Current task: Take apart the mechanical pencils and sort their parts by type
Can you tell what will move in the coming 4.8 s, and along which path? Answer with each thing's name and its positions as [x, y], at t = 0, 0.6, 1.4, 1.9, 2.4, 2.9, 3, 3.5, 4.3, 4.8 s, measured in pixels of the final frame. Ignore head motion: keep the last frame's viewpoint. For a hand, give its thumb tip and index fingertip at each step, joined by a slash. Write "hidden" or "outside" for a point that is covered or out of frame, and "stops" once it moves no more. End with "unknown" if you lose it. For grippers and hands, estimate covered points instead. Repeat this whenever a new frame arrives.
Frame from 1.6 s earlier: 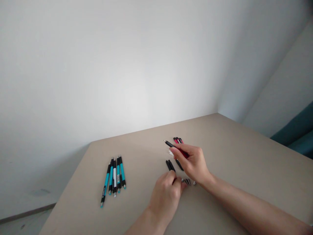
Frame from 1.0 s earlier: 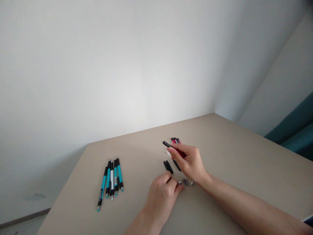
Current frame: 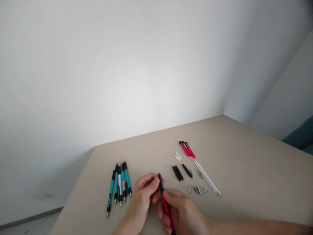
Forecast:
red pen barrel: [167, 210] [169, 209] [168, 222] [152, 207] [159, 194] [159, 190] [160, 189] [154, 192] [153, 186] [153, 188]
black pen grip: [161, 182] [154, 174] [135, 162] [148, 166] [154, 170] [153, 169] stops
white pen refill: hidden [158, 186] [149, 181] [155, 193] [158, 200] [158, 199] [159, 199] [159, 197] [190, 156] [204, 173]
left hand: [161, 176]/[164, 185] [155, 170]/[156, 178] [143, 164]/[141, 165] [153, 169]/[154, 167] [160, 173]/[160, 173] [159, 172]/[158, 173] [159, 172]/[158, 173] [158, 169]/[157, 174] [157, 170]/[157, 174] [158, 172]/[158, 173]
right hand: [162, 188]/[158, 199] [160, 188]/[156, 197] [156, 205]/[157, 210] [155, 206]/[154, 205] [160, 194]/[157, 196] [158, 205]/[150, 206] [159, 204]/[150, 207] [162, 206]/[152, 211] [186, 143]/[182, 144] [196, 158]/[193, 159]

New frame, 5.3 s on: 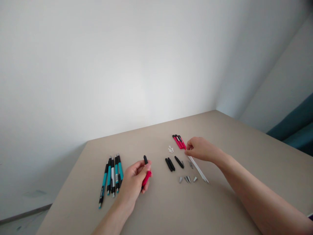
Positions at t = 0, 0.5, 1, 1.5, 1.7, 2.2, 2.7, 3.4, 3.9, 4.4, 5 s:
red pen barrel: [146, 178] [152, 184] [155, 188] [155, 187] [155, 188] stops
black pen grip: [146, 160] [154, 164] [161, 167] [164, 164] [173, 147] hidden hidden hidden hidden hidden hidden
small metal spring: hidden hidden hidden [161, 172] [160, 173] [160, 173] [175, 154] [185, 164] [185, 164] [188, 166] [189, 166]
left hand: [151, 163]/[152, 164] [156, 169]/[160, 167] [160, 173]/[164, 177] [160, 172]/[163, 176] [161, 173]/[162, 178] [160, 175]/[163, 168] [161, 175]/[161, 167] [161, 175]/[162, 173] stops
right hand: [187, 152]/[190, 155] [168, 154]/[163, 151] [165, 163]/[160, 164] [166, 159]/[165, 161] [175, 141]/[174, 146] [167, 161]/[168, 163] [175, 152]/[176, 154] [186, 159]/[192, 163] [185, 159]/[191, 164] [189, 162]/[194, 164] [188, 161]/[187, 161]

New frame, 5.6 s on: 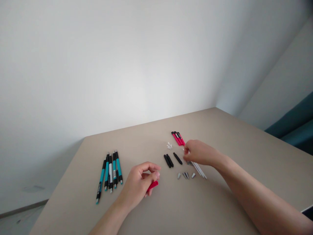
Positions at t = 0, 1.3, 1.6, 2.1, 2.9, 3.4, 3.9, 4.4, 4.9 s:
red pen barrel: [153, 185] [155, 189] [152, 184] [150, 180] [150, 177] [150, 175] [147, 171] [150, 176] [147, 170]
black pen grip: hidden [160, 171] [158, 167] [163, 151] [158, 164] [164, 155] [166, 163] [166, 164] hidden
left hand: [159, 172]/[160, 171] [162, 175]/[164, 175] [160, 170]/[161, 169] [154, 163]/[157, 164] [157, 165]/[157, 175] [151, 160]/[157, 168] [153, 172]/[159, 162] [154, 176]/[162, 167] [152, 171]/[154, 162]
right hand: [188, 157]/[187, 158] [156, 179]/[149, 160] [158, 172]/[152, 170] [166, 151]/[165, 148] [162, 170]/[158, 165] [166, 153]/[159, 151] [166, 165]/[160, 165] [163, 165]/[161, 167] [161, 170]/[156, 163]

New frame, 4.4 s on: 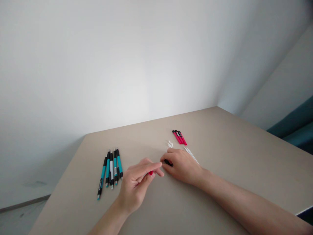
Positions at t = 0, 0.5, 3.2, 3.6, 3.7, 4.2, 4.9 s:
red pen barrel: [151, 173] [149, 167] [159, 183] [160, 182] [162, 178] [190, 132] [179, 141]
left hand: [154, 174]/[164, 165] [153, 169]/[156, 160] unknown
right hand: [164, 163]/[162, 165] [162, 167]/[157, 161] [158, 191]/[167, 191] [157, 190]/[165, 189] [158, 183]/[166, 184] [190, 124]/[191, 133] [176, 142]/[173, 141]

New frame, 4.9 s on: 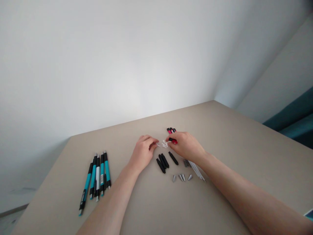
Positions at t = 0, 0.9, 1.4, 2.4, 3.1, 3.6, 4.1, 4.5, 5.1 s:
red pen barrel: [173, 140] [171, 141] [170, 142] [166, 137] [160, 138] [159, 137] [183, 130] [181, 136] [179, 139]
left hand: [156, 144]/[159, 143] [158, 145]/[161, 146] [160, 146]/[161, 146] [160, 141]/[161, 142] [153, 138]/[150, 149] [157, 140]/[158, 142] [155, 139]/[158, 140] [155, 139]/[158, 141] [145, 165]/[151, 166]
right hand: [170, 142]/[166, 141] [169, 144]/[164, 141] [169, 143]/[164, 140] [166, 132]/[160, 134] [167, 133]/[169, 142] [169, 129]/[167, 133] [185, 118]/[180, 118] [181, 127]/[180, 126] [179, 129]/[176, 126]

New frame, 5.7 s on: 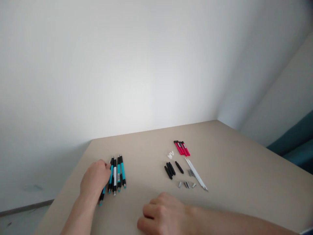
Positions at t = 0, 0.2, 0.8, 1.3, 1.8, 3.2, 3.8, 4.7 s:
teal and black pen: [103, 192] [103, 192] [149, 185] [158, 191] [158, 191] [159, 177] stops
left hand: [109, 164]/[108, 170] [108, 165]/[108, 173] [148, 162]/[148, 166] [151, 166]/[154, 175] [148, 175]/[139, 186] [146, 167]/[143, 179] [145, 163]/[135, 183] [145, 165]/[141, 177]
right hand: [146, 228]/[145, 227] [154, 204]/[144, 207] [147, 202]/[145, 204] [158, 207]/[161, 218] [153, 189]/[161, 211] [159, 177]/[159, 186] [158, 179]/[158, 183] [159, 178]/[156, 180]

